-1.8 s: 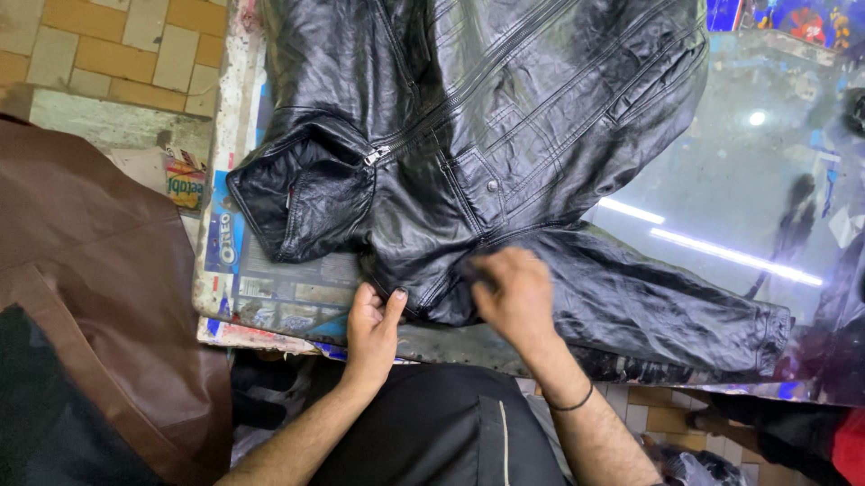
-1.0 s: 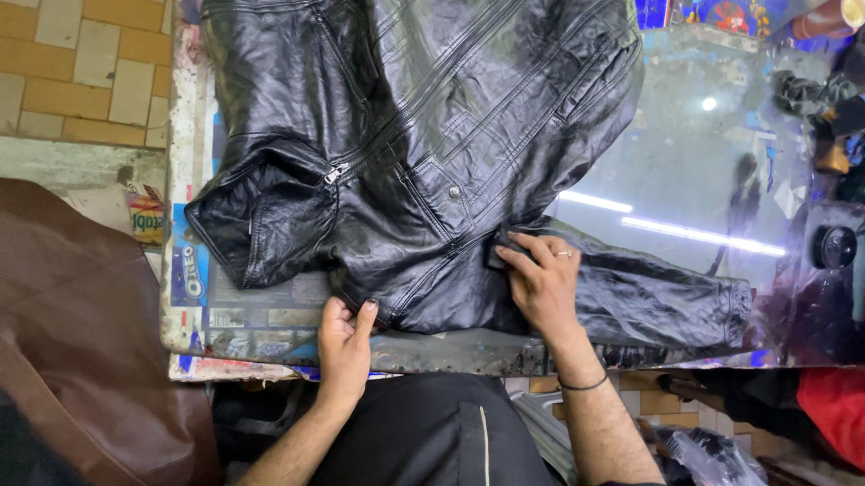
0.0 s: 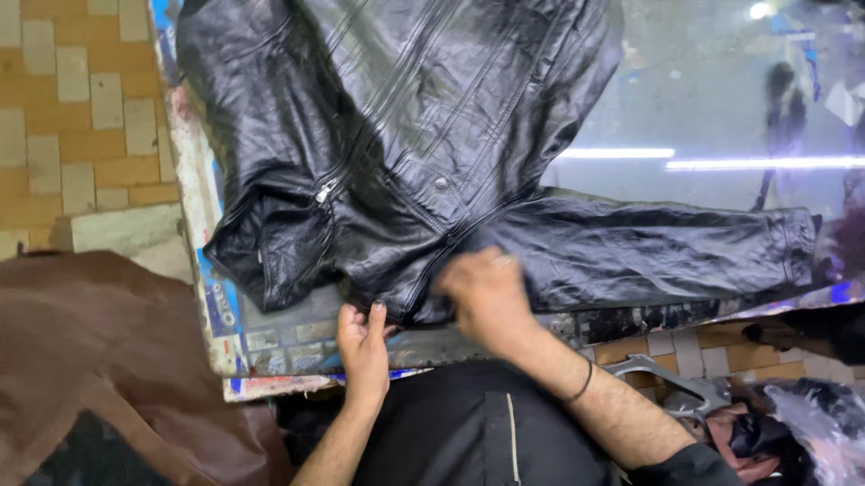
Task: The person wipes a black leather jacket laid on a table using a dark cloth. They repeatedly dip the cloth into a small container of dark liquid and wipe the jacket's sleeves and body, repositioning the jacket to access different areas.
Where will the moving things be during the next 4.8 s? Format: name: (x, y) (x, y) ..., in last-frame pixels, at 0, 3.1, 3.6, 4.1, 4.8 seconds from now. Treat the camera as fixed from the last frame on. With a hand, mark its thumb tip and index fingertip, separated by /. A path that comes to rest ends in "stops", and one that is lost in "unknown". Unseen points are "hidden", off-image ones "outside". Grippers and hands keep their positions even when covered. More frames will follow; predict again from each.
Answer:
black leather jacket: (439, 159) (411, 159) (424, 155) (434, 164) (436, 164)
small dark wiping cloth: (446, 281) hidden (690, 276) (636, 271) (558, 244)
left hand: (375, 306)/(373, 302) (352, 310)/(340, 302) (326, 273)/(333, 263) (335, 275)/(334, 262) (337, 276)/(333, 270)

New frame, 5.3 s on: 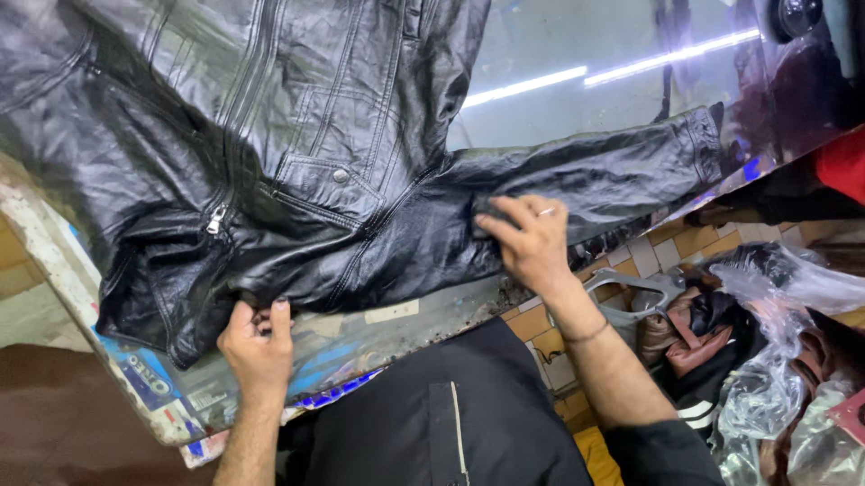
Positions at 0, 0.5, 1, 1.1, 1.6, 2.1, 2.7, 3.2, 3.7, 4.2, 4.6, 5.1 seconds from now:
black leather jacket: (341, 155) (343, 156) (342, 158) (343, 157) (342, 162) (337, 160) (341, 157) (327, 157) (323, 161) (320, 164) (317, 160) (329, 166)
small dark wiping cloth: (489, 216) (441, 222) (448, 210) (399, 274) (436, 269) (406, 266) (497, 242) (401, 262) (554, 198) (523, 153) (535, 141) (610, 166)
left hand: (281, 299)/(271, 295) (278, 293)/(274, 302) (272, 294)/(269, 292) (273, 294)/(271, 294) (272, 294)/(270, 293) (271, 294)/(270, 292) (272, 292)/(270, 287) (260, 293)/(258, 291) (260, 297)/(258, 292) (257, 298)/(251, 291) (254, 300)/(249, 293) (264, 298)/(258, 289)
right hand: (518, 216)/(507, 210) (473, 225)/(453, 215) (436, 245)/(423, 244) (428, 268)/(410, 267) (452, 279)/(434, 274) (409, 291)/(393, 287) (510, 251)/(499, 237) (406, 267)/(397, 265) (559, 206)/(544, 191) (509, 176)/(513, 156) (525, 169)/(515, 150) (630, 176)/(617, 165)

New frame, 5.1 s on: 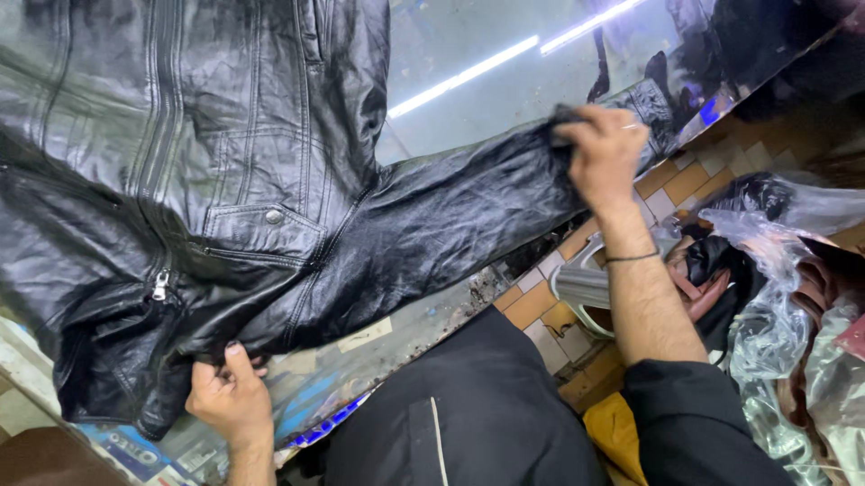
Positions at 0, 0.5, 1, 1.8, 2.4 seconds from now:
small dark wiping cloth: (565, 128) (543, 123) (510, 225) (548, 246) (590, 172)
right hand: (588, 135)/(571, 126) (566, 138)/(546, 124) (525, 236)/(505, 237) (549, 260)/(530, 245) (594, 188)/(575, 178)

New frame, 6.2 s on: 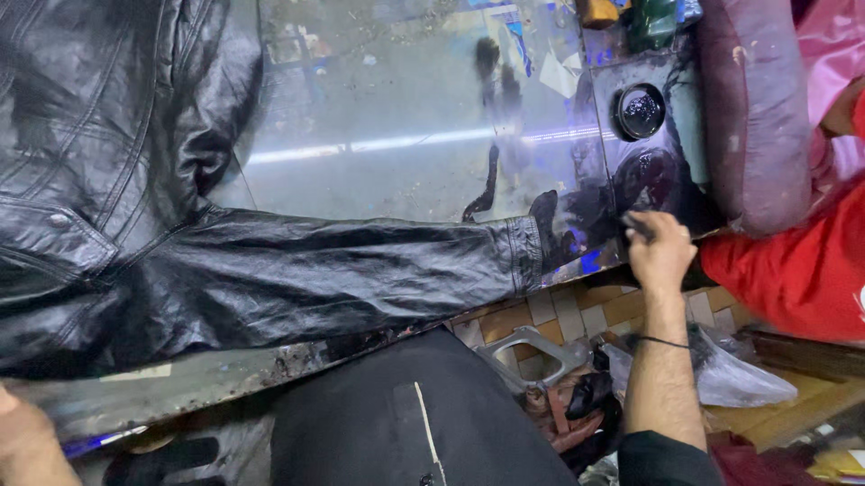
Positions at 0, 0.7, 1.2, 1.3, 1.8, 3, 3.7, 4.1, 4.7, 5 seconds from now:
black leather jacket: (128, 209) (110, 213) (119, 207) (117, 208) (111, 207) (114, 200) (119, 201) (110, 196) stops
small dark wiping cloth: (635, 227) (433, 266) (424, 266) (470, 265) (343, 301) (380, 268) (410, 219) (440, 234) (409, 237) (432, 223)
left hand: outside/(8, 384) outside/(4, 378) outside outside outside (0, 368)/outside (5, 368)/outside outside stops
right hand: (632, 233)/(635, 217) (481, 271)/(462, 258) (473, 268)/(458, 253) (480, 277)/(468, 260) (401, 302)/(385, 287) (421, 295)/(406, 273) (442, 247)/(424, 223) (448, 258)/(440, 234) (412, 241)/(422, 225) (429, 240)/(421, 220)

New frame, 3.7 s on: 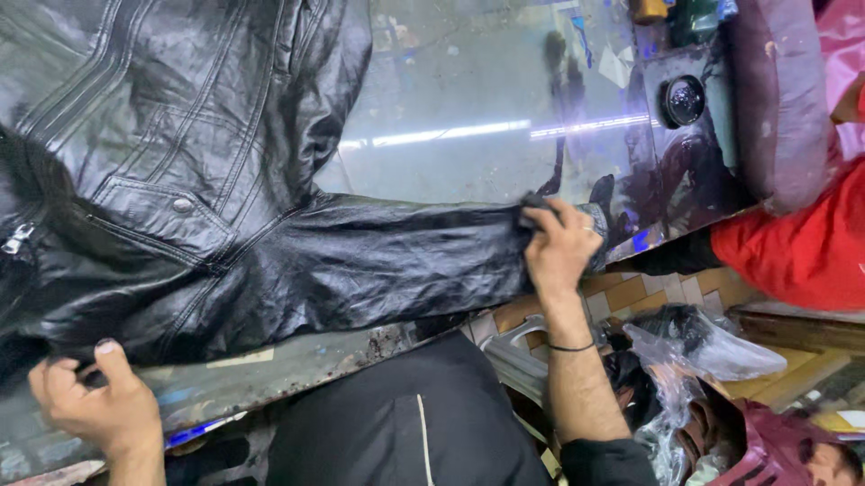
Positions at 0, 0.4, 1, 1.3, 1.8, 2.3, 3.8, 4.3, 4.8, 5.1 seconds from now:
black leather jacket: (210, 189) (205, 184) (206, 188) (207, 186) (207, 188) (205, 184) (191, 184) (194, 196) (256, 187) (206, 204)
small dark wiping cloth: (534, 213) (563, 227) (538, 230) (565, 218) (531, 225) (415, 305) hidden hidden (770, 209) (770, 209)
left hand: (111, 361)/(98, 372) (104, 360)/(90, 372) (101, 359)/(87, 368) (103, 361)/(90, 370) (104, 361)/(91, 375) (109, 347)/(100, 365) outside outside outside outside
right hand: (543, 239)/(530, 216) (549, 250)/(546, 227) (517, 234)/(530, 218) (536, 233)/(535, 214) (534, 244)/(521, 228) (446, 305)/(426, 293) (581, 254)/(578, 241) (589, 280)/(595, 259) (645, 247)/(642, 245) (634, 158)/(624, 159)

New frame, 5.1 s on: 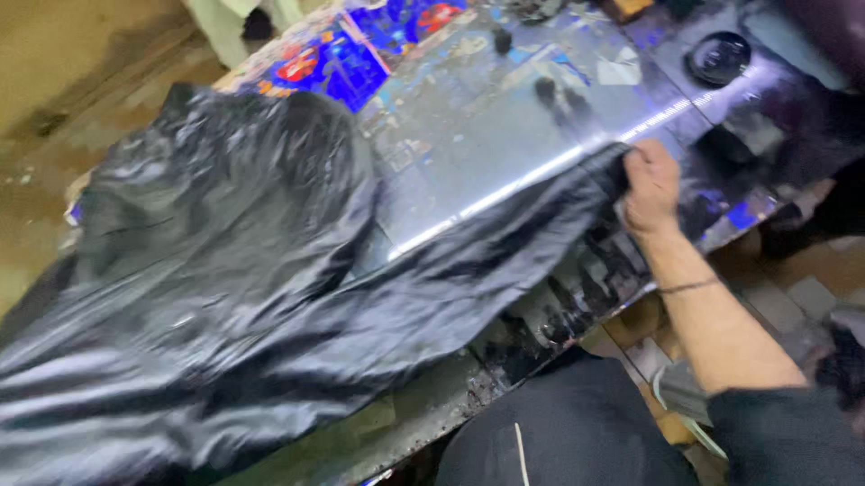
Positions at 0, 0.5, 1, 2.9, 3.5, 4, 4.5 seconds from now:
black leather jacket: (250, 297) (328, 362) (313, 327) (129, 191) (268, 326) (269, 327) (278, 312)
left hand: (119, 292)/(120, 286) (115, 261)/(112, 259) (108, 280)/(88, 285) outside (257, 459)/(218, 462) (255, 447)/(235, 437) (274, 439)/(255, 422)
right hand: (631, 157)/(623, 160) (712, 191)/(702, 202) (673, 198)/(667, 208) (476, 100)/(447, 66) (581, 212)/(568, 201) (578, 202)/(567, 201) unknown

